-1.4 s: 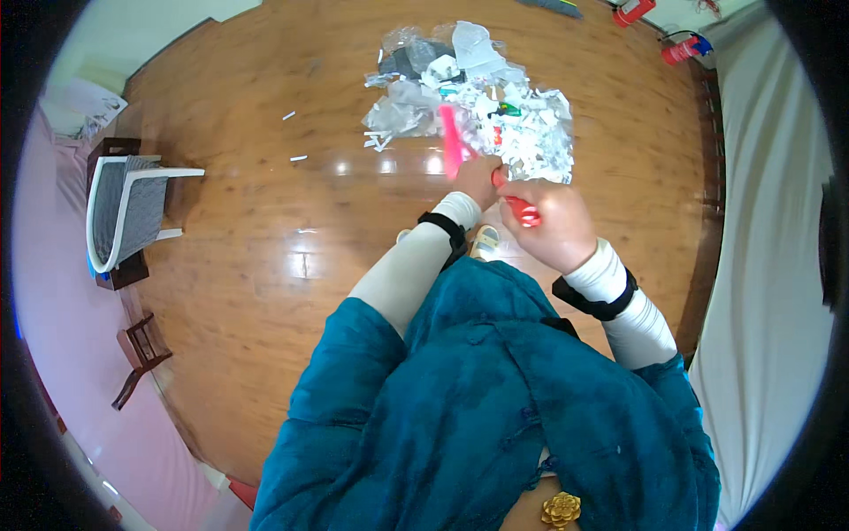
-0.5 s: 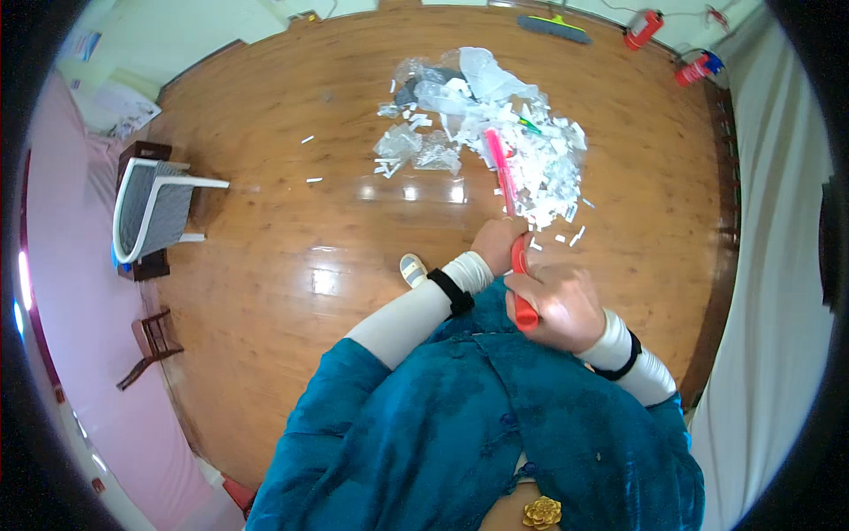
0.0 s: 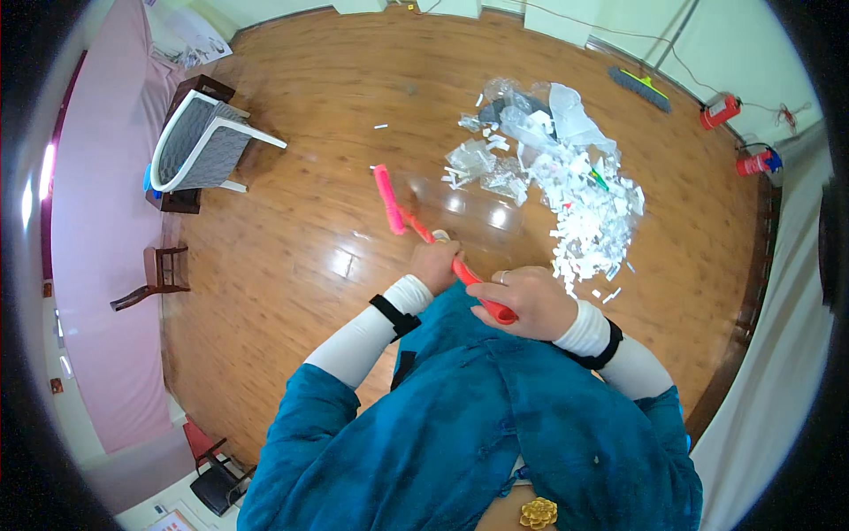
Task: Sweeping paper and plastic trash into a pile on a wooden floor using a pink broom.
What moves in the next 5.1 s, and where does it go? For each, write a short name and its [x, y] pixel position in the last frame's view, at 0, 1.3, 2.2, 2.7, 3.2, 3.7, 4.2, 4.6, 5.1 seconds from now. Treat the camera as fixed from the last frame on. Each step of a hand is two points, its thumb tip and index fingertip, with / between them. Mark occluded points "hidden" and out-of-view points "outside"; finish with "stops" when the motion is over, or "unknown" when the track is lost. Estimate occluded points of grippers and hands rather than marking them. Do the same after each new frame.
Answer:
pink broom with red handle: [422, 230] [357, 152] [490, 128] [546, 114] [542, 120] [407, 80] [373, 73] [396, 47] [477, 32]
pile of paper scraps and plastic trash: [577, 192] [577, 192] [562, 115] [589, 100] [586, 177] stops
left hand: [464, 258]/[456, 258] [415, 187]/[411, 181] [529, 177]/[529, 175] [565, 178]/[560, 172] [563, 175]/[563, 171] [448, 128]/[443, 125] [415, 109]/[415, 107] [434, 94]/[432, 90] [497, 85]/[501, 79]
right hand: [484, 310]/[480, 294] [387, 162]/[390, 153] [536, 142]/[538, 132] [569, 142]/[573, 130] [570, 144]/[571, 131] [446, 96]/[450, 86] [398, 62]/[404, 58] [415, 37]/[419, 34] [477, 28]/[479, 22]

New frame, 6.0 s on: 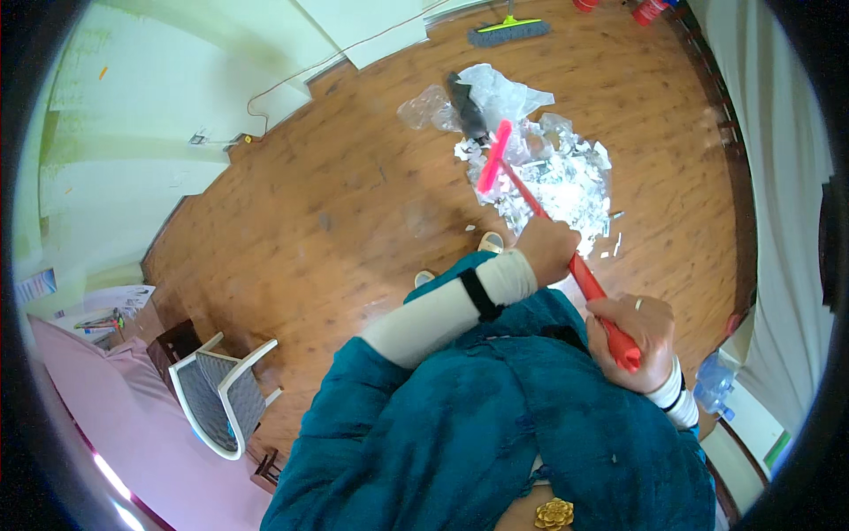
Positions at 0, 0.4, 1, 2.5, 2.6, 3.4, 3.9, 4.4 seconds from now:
pink broom with red handle: [528, 198] [462, 237] [583, 180] [469, 76] [466, 79] [512, 113] [625, 182] [533, 220]
pile of paper scraps and plastic trash: [550, 169] [559, 172] [594, 156] [567, 167] [567, 167] [567, 167] [667, 176] [572, 174]
left hand: [566, 256]/[560, 248] [515, 264]/[505, 258] [598, 231]/[595, 222] [513, 141]/[511, 139] [508, 136]/[507, 137] [535, 174]/[532, 170] [606, 222]/[602, 220] [537, 251]/[538, 249]
right hand: [596, 318]/[595, 306] [553, 285]/[550, 275] [629, 308]/[631, 295] [544, 116]/[543, 106] [535, 112]/[534, 103] [563, 181]/[565, 165] [639, 288]/[647, 274] [598, 266]/[594, 256]

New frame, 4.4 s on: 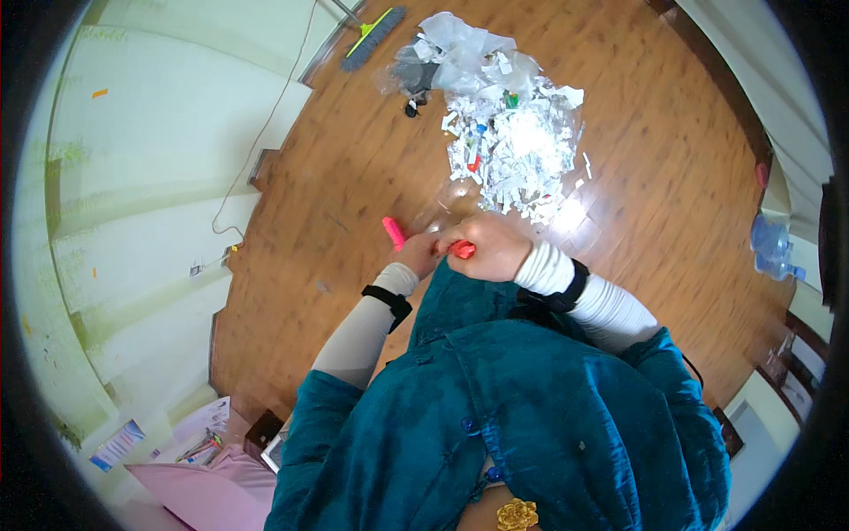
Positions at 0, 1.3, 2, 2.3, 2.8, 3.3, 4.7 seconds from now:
pink broom with red handle: [397, 236] [620, 384] [661, 296] [667, 310] [651, 270] [616, 317] [561, 308]
left hand: [445, 248]/[448, 244] [606, 457]/[627, 438] [660, 348]/[657, 341] [675, 365]/[670, 360] [664, 353]/[660, 351] [621, 375]/[615, 378] [567, 376]/[554, 383]
right hand: [455, 258]/[448, 249] [576, 412]/[572, 406] [602, 296]/[597, 284] [604, 304]/[605, 295] [593, 277]/[598, 268] [548, 314]/[550, 304] [506, 319]/[506, 310]

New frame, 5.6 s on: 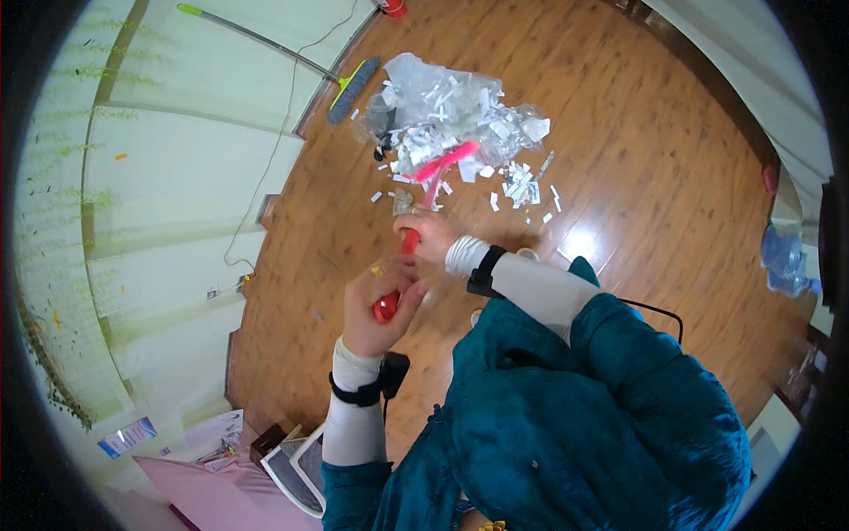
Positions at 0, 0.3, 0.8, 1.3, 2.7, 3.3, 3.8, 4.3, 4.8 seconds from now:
pink broom with red handle: [430, 198] [425, 215] [424, 215] [469, 248] [547, 201] [511, 174] [463, 133] [383, 73] [498, 81]
pile of paper scraps and plastic trash: [444, 119] [443, 112] [441, 118] [447, 115] [447, 115] [447, 115] [447, 115] [408, 74] [383, 20]
left hand: [424, 285]/[415, 293] [430, 334]/[418, 340] [420, 293]/[410, 303] [457, 313]/[443, 320] [530, 204]/[523, 218] [483, 199]/[477, 210] [442, 144]/[431, 156] [384, 110]/[369, 116] [423, 83]/[432, 87]
right hand: [406, 239]/[403, 231] [403, 270]/[401, 264] [402, 256]/[402, 251] [436, 289]/[438, 279] [493, 217]/[483, 208] [465, 209]/[463, 201] [437, 179]/[434, 169] [386, 122]/[382, 113] [474, 129]/[466, 123]

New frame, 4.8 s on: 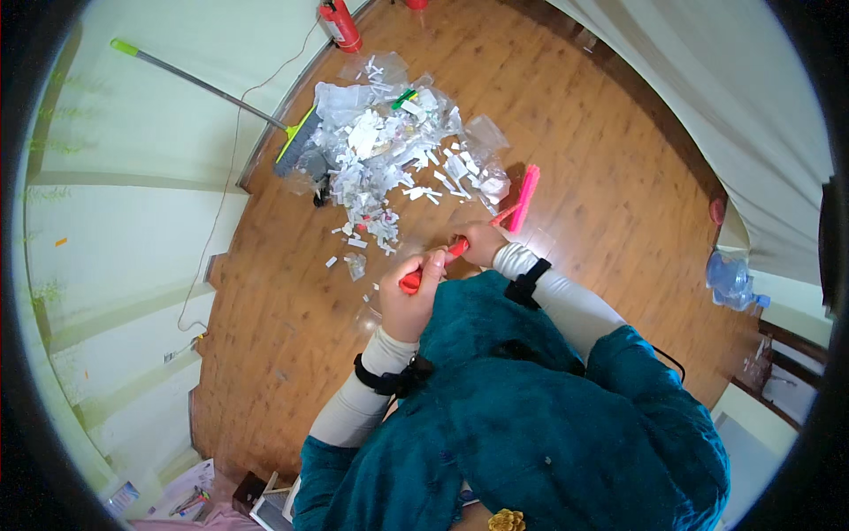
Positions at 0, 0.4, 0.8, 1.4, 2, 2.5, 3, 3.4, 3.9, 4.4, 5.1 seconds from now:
pink broom with red handle: [500, 218] [479, 155] [527, 144] [491, 154] [409, 218] [347, 375] [314, 351] [302, 340] [272, 254] [268, 214] [299, 203]
pile of paper scraps and plastic trash: [381, 146] [433, 101] [379, 144] [379, 144] [379, 144] [379, 144] [379, 144] [379, 144] [241, 148] [286, 116] [286, 116]
left hand: [438, 257]/[445, 254] [498, 226]/[491, 228] [479, 170]/[480, 174] [477, 204]/[473, 211] [399, 354]/[397, 347] [331, 440]/[342, 447] [270, 406]/[295, 425] [267, 367]/[289, 384] [202, 371]/[227, 400] [233, 227]/[241, 248] [216, 242]/[229, 282]
right hand: [460, 248]/[451, 237] [433, 212]/[436, 205] [476, 188]/[470, 180] [436, 211]/[436, 205] [385, 284]/[377, 282] [360, 396]/[360, 398] [333, 369]/[336, 364] [327, 358]/[329, 356] [296, 307]/[296, 303] [281, 263]/[285, 262] [304, 270]/[304, 265]

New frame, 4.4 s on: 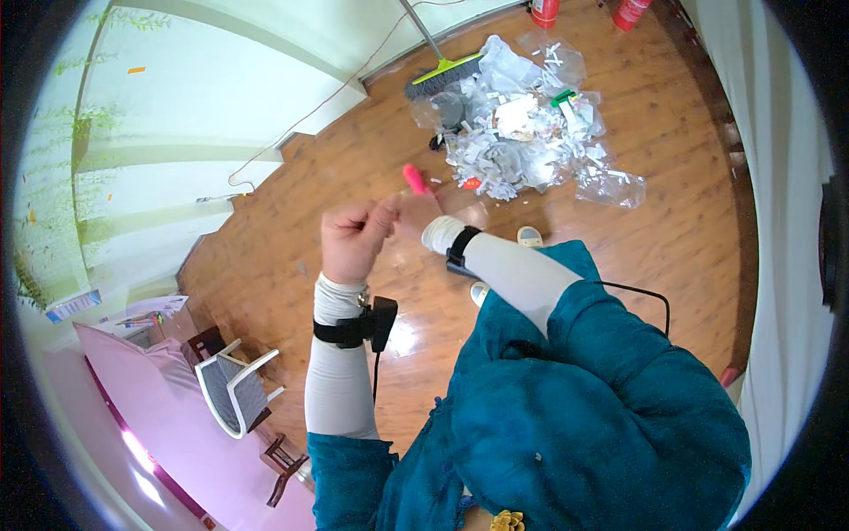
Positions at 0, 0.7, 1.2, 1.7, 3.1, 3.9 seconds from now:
pink broom with red handle: [417, 185] [470, 214] [488, 190] [529, 189] [632, 164] [592, 182]
pile of paper scraps and plastic trash: [517, 129] [517, 129] [578, 112] [597, 115] [648, 133] [620, 125]
left hand: [393, 207]/[392, 235] [402, 267]/[398, 316] [390, 272]/[402, 314] [507, 274]/[492, 296] [657, 309]/[637, 317] [585, 330]/[556, 344]
right hand: [393, 223]/[396, 222] [422, 255]/[423, 249] [443, 232]/[442, 229] [480, 229]/[483, 225] [565, 185]/[572, 182] [528, 213]/[534, 209]

